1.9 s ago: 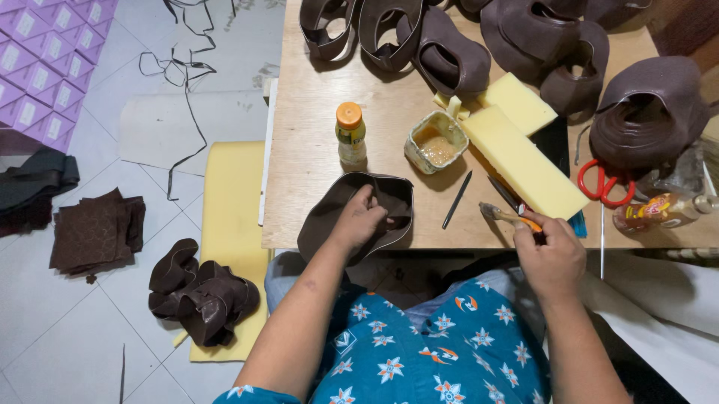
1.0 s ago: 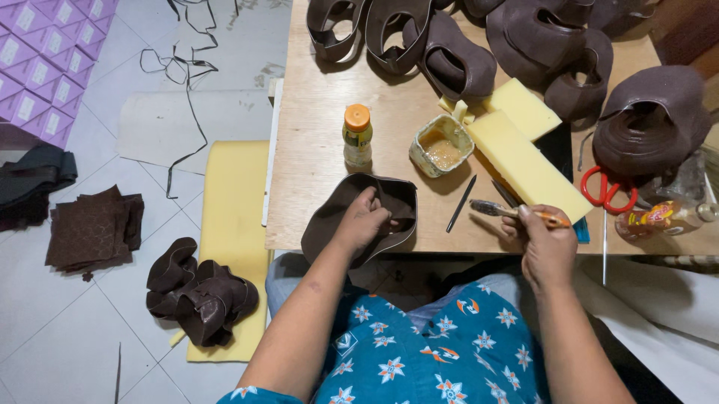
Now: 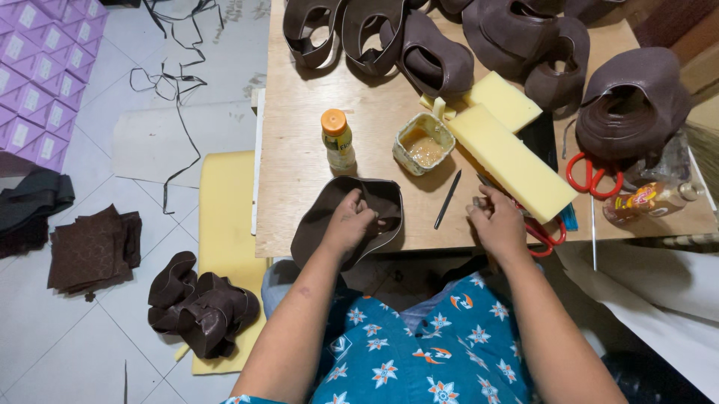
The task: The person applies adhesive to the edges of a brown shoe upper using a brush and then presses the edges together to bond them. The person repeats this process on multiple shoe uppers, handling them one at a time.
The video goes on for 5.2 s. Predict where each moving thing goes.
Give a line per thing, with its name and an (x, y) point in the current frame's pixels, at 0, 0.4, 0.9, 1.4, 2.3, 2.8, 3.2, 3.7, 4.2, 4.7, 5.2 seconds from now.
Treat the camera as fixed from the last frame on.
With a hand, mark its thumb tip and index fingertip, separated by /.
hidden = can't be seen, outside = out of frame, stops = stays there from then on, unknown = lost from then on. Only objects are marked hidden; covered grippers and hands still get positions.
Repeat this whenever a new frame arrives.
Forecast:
orange-handled glue brush: (481, 209) (478, 220) (474, 221) (465, 232) (429, 244) (460, 215) (448, 139) (452, 122) (456, 136) (460, 119) (468, 160)
left hand: (376, 211)/(373, 200) (376, 211)/(373, 199) (375, 212)/(370, 201) (369, 215)/(365, 196) (431, 244)/(434, 247) (426, 231)/(427, 240) (385, 196)/(373, 195) (377, 205)/(374, 194) (377, 206)/(369, 188) stops
right hand: (471, 209)/(482, 190) (478, 198)/(474, 191) (476, 195)/(470, 193) (467, 202)/(464, 197) (482, 232)/(489, 228) (477, 222)/(469, 210) (445, 142)/(452, 132) (449, 125)/(450, 120) (452, 137)/(460, 130) (468, 110)/(466, 115) (480, 150)/(474, 150)

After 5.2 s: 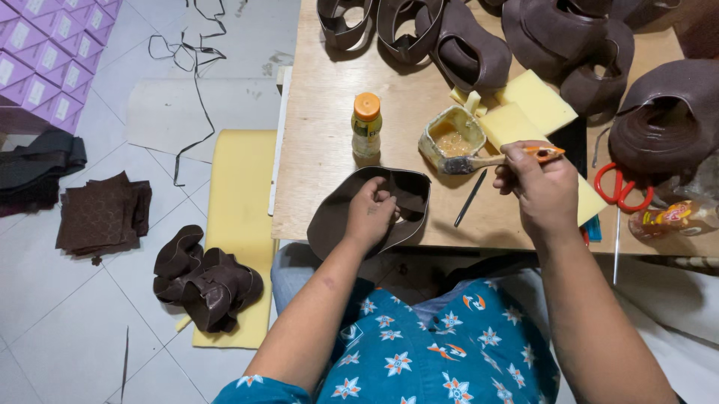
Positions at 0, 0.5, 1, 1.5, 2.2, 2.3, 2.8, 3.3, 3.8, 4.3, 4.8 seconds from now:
orange-handled glue brush: (498, 160) (430, 192) (430, 186) (432, 189) (429, 194) (433, 194) (424, 198) (439, 193) (458, 183) (470, 134) (514, 149)
left hand: (394, 198)/(386, 179) (394, 200)/(386, 176) (396, 202)/(385, 175) (394, 201)/(390, 192) (388, 198)/(388, 180) (386, 198)/(383, 177) (388, 198)/(387, 180) (389, 200)/(392, 195) (383, 199)/(381, 187) (398, 212)/(408, 198) (396, 208)/(398, 188)
right hand: (511, 151)/(505, 150) (428, 192)/(432, 184) (429, 183)/(428, 178) (429, 196)/(435, 185) (423, 200)/(429, 189) (430, 198)/(432, 192) (424, 199)/(427, 194) (432, 197)/(437, 190) (474, 168)/(468, 174) (459, 134)/(470, 131) (511, 146)/(516, 143)

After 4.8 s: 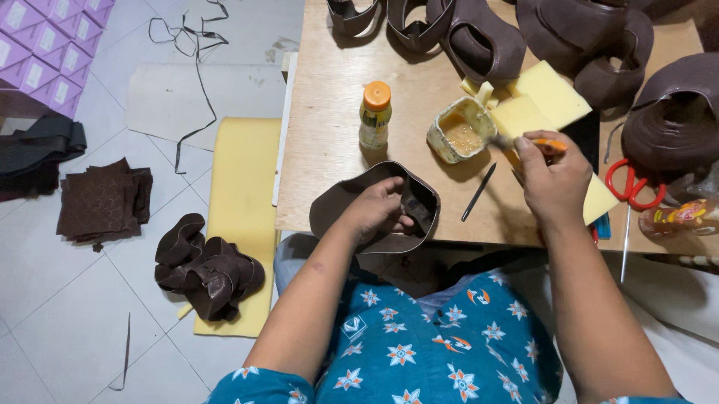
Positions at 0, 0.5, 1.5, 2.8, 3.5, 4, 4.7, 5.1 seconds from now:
orange-handled glue brush: (526, 143) (438, 193) (444, 203) (440, 199) (474, 199) (445, 185) (455, 207) (483, 237)
brown shoe upper: (374, 208) (372, 206) (371, 206) (360, 221) (358, 222) (356, 218) (340, 172) (493, 172)
left hand: (401, 201)/(403, 180) (405, 203)/(414, 186) (394, 200)/(392, 176) (381, 195)/(385, 209) (385, 192)/(389, 194) (388, 202)/(381, 204) (426, 234)/(410, 210) (432, 211)/(416, 188)
right hand: (523, 139)/(527, 136) (435, 199)/(438, 189) (448, 207)/(446, 200) (443, 202)/(439, 197) (480, 181)/(471, 183) (428, 191)/(434, 187) (431, 211)/(430, 214) (467, 244)/(461, 256)

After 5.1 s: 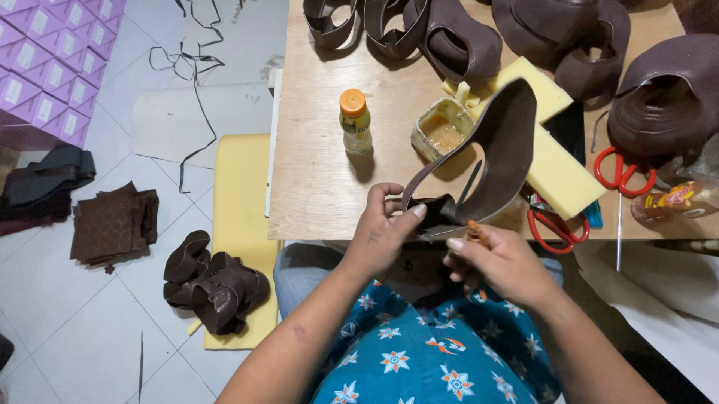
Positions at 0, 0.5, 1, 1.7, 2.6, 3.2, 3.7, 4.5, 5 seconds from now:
orange-handled glue brush: (473, 233) (470, 219) (436, 226) (468, 127) (441, 206) (435, 222) (431, 227) (469, 119) (450, 196)
brown shoe upper: (477, 168) (449, 223) (448, 225) (448, 227) (448, 220) (450, 217) (451, 224) (447, 210) (444, 207)
left hand: (420, 211)/(404, 190) (394, 186)/(401, 207) (396, 193)/(399, 219) (397, 188)/(399, 218) (399, 185)/(404, 216) (398, 185)/(405, 216) (396, 194)/(398, 218) (383, 194)/(397, 208) (383, 197)/(397, 212)
right hand: (457, 242)/(453, 254) (470, 232)/(467, 220) (439, 241)/(434, 230) (458, 133)/(465, 123) (446, 219)/(437, 208) (437, 242)/(427, 227) (432, 240)/(426, 226) (462, 120)/(467, 111) (461, 188)/(462, 185)

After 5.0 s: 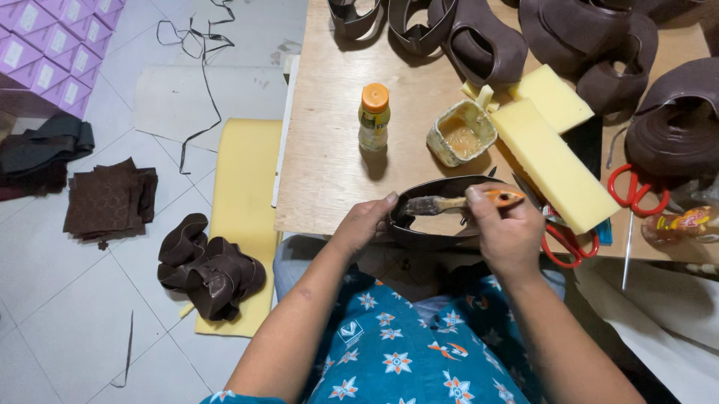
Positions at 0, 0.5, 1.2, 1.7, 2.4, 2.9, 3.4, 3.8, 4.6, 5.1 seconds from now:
orange-handled glue brush: (463, 202) (464, 215) (432, 207) (421, 212) (480, 144) (494, 162) (413, 209) (413, 211) (479, 134) (475, 193)
brown shoe upper: (453, 211) (450, 212) (444, 217) (441, 223) (437, 218) (433, 215) (434, 218) (432, 221) (431, 227) (430, 237)
left hand: (392, 196)/(404, 212) (395, 198)/(405, 214) (385, 195)/(397, 210) (388, 221)/(403, 196) (382, 211)/(387, 194) (366, 203)/(377, 177) (371, 207)/(378, 179) (362, 208)/(381, 183) (352, 205)/(375, 196) (354, 208)/(375, 194)
right hand: (476, 194)/(477, 191) (463, 214)/(472, 208) (441, 198)/(435, 201) (427, 206)/(422, 209) (472, 145)/(483, 140) (498, 151)/(501, 153) (413, 197)/(419, 201) (425, 200)/(421, 206) (474, 129)/(480, 125) (497, 184)/(492, 180)

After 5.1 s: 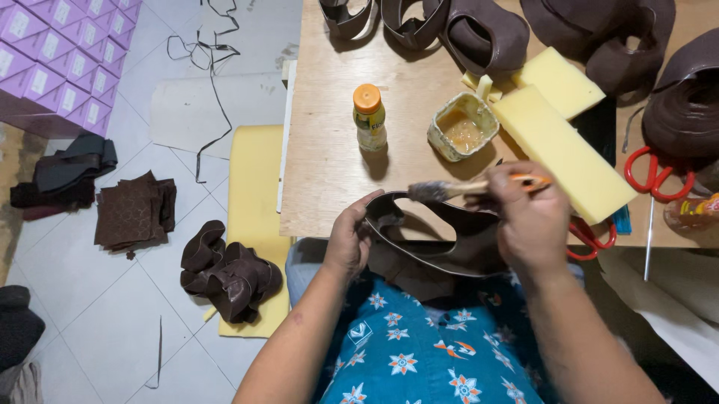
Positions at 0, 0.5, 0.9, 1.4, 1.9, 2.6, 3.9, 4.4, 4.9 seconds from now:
orange-handled glue brush: (479, 187) (414, 211) (410, 228) (429, 214) (416, 211) (422, 205) (420, 231) (416, 233) (436, 244)
brown shoe upper: (438, 233) (437, 224) (434, 235) (438, 223) (435, 217) (439, 208) (429, 234) (425, 237) (454, 241)
left hand: (360, 209)/(381, 193) (363, 205)/(381, 185) (363, 204)/(383, 186) (362, 198)/(380, 179) (364, 199)/(383, 180) (369, 200)/(392, 186) (375, 203)/(395, 184) (372, 201)/(397, 186) (371, 203)/(402, 190)
right hand: (500, 177)/(495, 172) (426, 202)/(421, 201) (423, 229)/(415, 223) (444, 216)/(437, 209) (428, 217)/(421, 207) (422, 217)/(425, 201) (415, 232)/(420, 226) (414, 244)/(416, 229) (439, 257)/(442, 246)

